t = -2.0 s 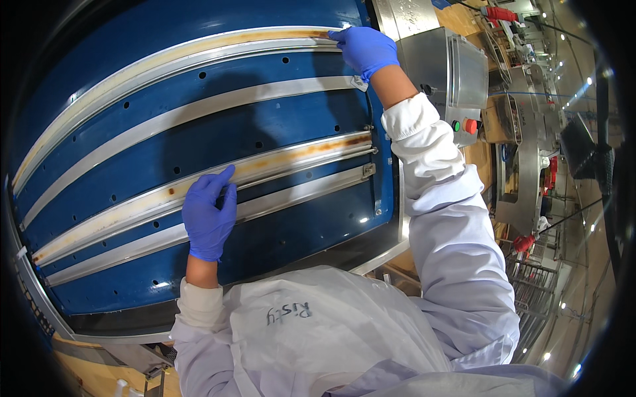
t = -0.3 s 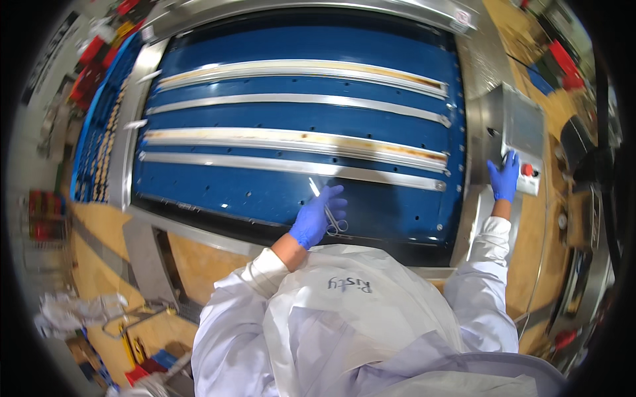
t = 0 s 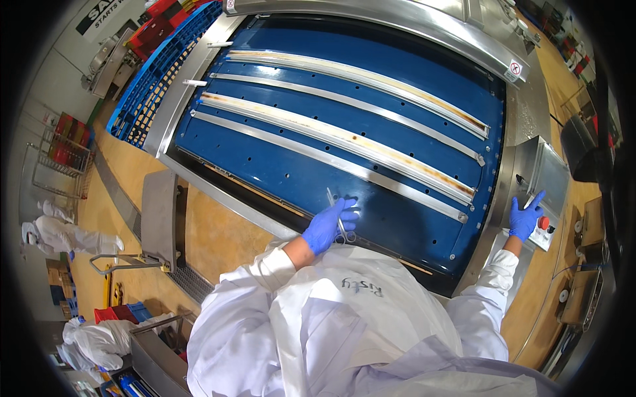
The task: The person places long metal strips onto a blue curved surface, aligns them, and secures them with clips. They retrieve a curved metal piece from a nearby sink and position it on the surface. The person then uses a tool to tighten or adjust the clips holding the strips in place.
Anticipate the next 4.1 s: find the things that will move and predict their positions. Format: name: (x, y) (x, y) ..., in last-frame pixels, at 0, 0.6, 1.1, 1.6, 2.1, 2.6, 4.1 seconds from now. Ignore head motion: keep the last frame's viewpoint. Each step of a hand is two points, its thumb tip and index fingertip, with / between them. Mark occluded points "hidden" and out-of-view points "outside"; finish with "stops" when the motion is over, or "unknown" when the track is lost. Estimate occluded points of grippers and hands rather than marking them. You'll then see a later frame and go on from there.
metal scissors: (338, 219) (343, 207) (368, 234) (413, 271) (450, 271) hidden (540, 269)
left hand: (342, 199)/(356, 203) (351, 207)/(360, 209) (367, 219)/(371, 222) (408, 254)/(408, 252) (456, 274)/(448, 265) (488, 279)/(496, 258) (555, 262)/(556, 253)
right hand: (517, 198)/(545, 190) (474, 242)/(488, 231) (527, 235)/(537, 238) (515, 210)/(527, 206) (505, 313)/(503, 312) (524, 333)/(525, 329) (545, 293)/(542, 293)

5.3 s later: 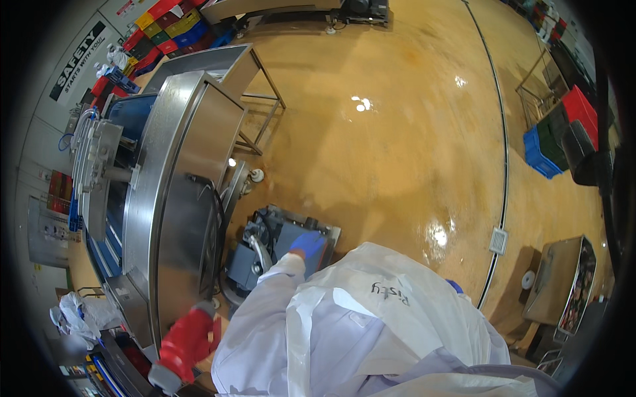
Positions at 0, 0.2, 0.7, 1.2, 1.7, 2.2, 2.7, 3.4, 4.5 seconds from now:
left hand: (323, 241)/(320, 235) (342, 183)/(338, 178) (307, 186)/(304, 188) (281, 80)/(280, 83) (229, 87)/(223, 93) (254, 114)/(254, 120) (232, 97)/(234, 101) (252, 83)/(244, 87) (244, 86)/(240, 93)
right hand: (440, 285)/(441, 284) (448, 266)/(451, 264) (412, 107)/(414, 105) (389, 92)/(392, 94) (307, 37)/(306, 38) (277, 40)/(274, 41) (284, 39)/(282, 40) (296, 35)/(293, 36) (296, 38)/(296, 40)

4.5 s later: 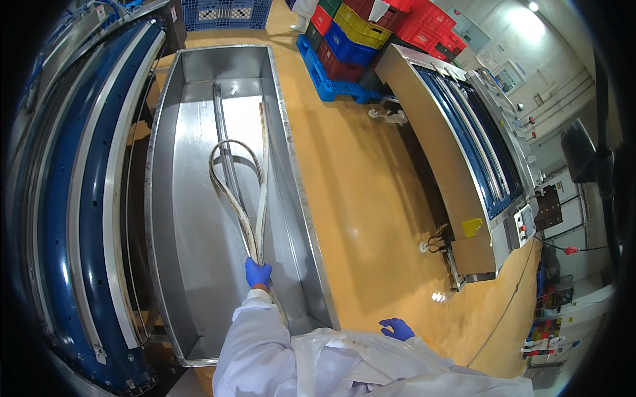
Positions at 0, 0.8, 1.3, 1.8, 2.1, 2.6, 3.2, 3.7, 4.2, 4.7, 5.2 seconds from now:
bundle of long metal and tan strips: (241, 203) (283, 286) (357, 392) outside hidden hidden hidden hidden hidden hidden hidden
long tan flexible strip: (262, 203) (274, 269) (336, 383) outside outside hidden hidden hidden hidden hidden hidden
left hand: (266, 265)/(254, 261) (268, 333)/(252, 323) outside outside outside outside outside unknown
right hand: (381, 331)/(379, 323) (338, 280)/(327, 279) (285, 335)/(287, 348) outside outside unknown

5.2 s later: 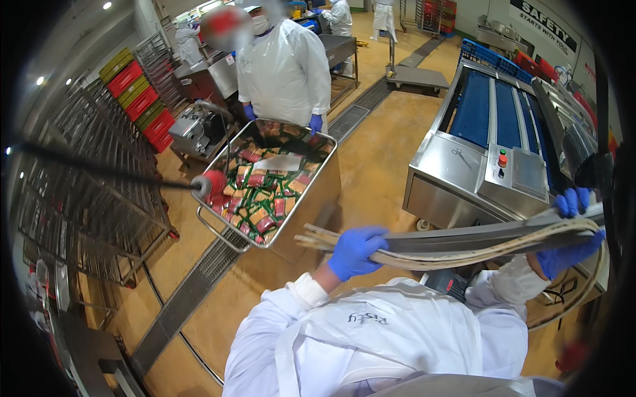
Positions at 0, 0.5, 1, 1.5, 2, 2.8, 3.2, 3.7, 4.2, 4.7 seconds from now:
bundle of long metal and tan strips: (477, 244) (480, 220) (473, 219) (466, 196) (474, 146) (501, 135) (491, 142) (498, 166) (500, 175) (497, 165)
long tan flexible strip: (477, 258) (461, 152) (444, 100) (448, 74) (443, 49) (486, 70) (487, 78) (503, 107) (500, 119) (495, 93)
left hand: (384, 256)/(382, 245) (403, 164)/(404, 152) (399, 125)/(402, 116) (409, 97)/(411, 89) (413, 76)/(414, 69) (449, 68)/(454, 64) (479, 70)/(483, 69) (498, 97)/(505, 97) (495, 99)/(501, 97) (492, 81)/(496, 80)
right hand: (599, 237)/(588, 194) (559, 138)/(551, 118) (514, 62)/(525, 61) (471, 38)/(500, 46) (461, 19)/(481, 22) (508, 63)/(509, 66) (506, 91)/(508, 96) (508, 116)/(510, 120) (507, 133)/(507, 133) (507, 107)/(507, 110)

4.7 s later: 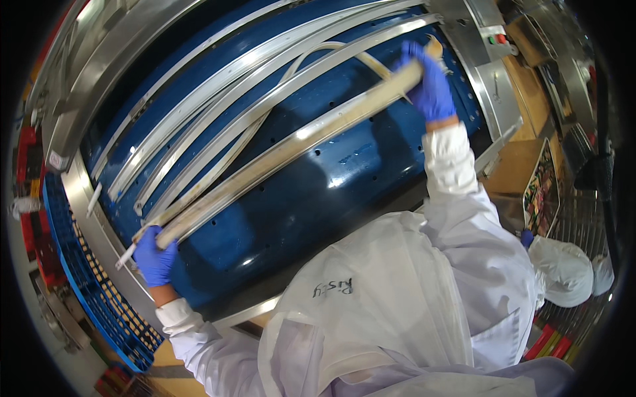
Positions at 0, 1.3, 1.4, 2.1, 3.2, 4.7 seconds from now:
long tan flexible strip: (293, 146) (286, 152) (286, 151) (302, 153) (280, 159) (312, 125)
left hand: (172, 236)/(159, 231) (183, 246)/(180, 254) (180, 247)/(179, 253) (152, 244)/(141, 260) (150, 243)/(144, 253) (259, 161)/(228, 143)
right hand: (410, 48)/(404, 49) (417, 84)/(414, 77) (414, 84)/(410, 81) (400, 83)/(400, 96) (307, 148)/(294, 123) (404, 72)/(424, 58)

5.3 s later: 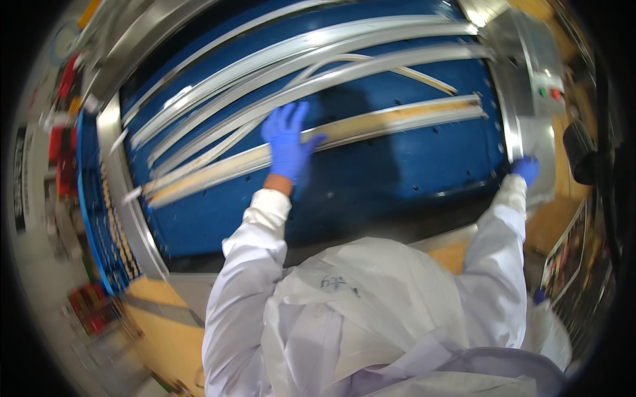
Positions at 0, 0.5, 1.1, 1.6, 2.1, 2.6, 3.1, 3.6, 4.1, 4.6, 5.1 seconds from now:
metal scissors: hidden hidden (371, 125) (142, 255) (139, 221) (144, 213) stops
left hand: (322, 134)/(305, 104) (294, 221)/(282, 198) (252, 229)/(243, 210) (154, 243)/(157, 237) (144, 227)/(144, 219) (143, 218)/(148, 211) (141, 219)/(144, 215) stops
right hand: (520, 160)/(521, 160) (512, 148)/(520, 152) (381, 127)/(378, 122) (176, 249)/(166, 243) (163, 208)/(151, 201) stops

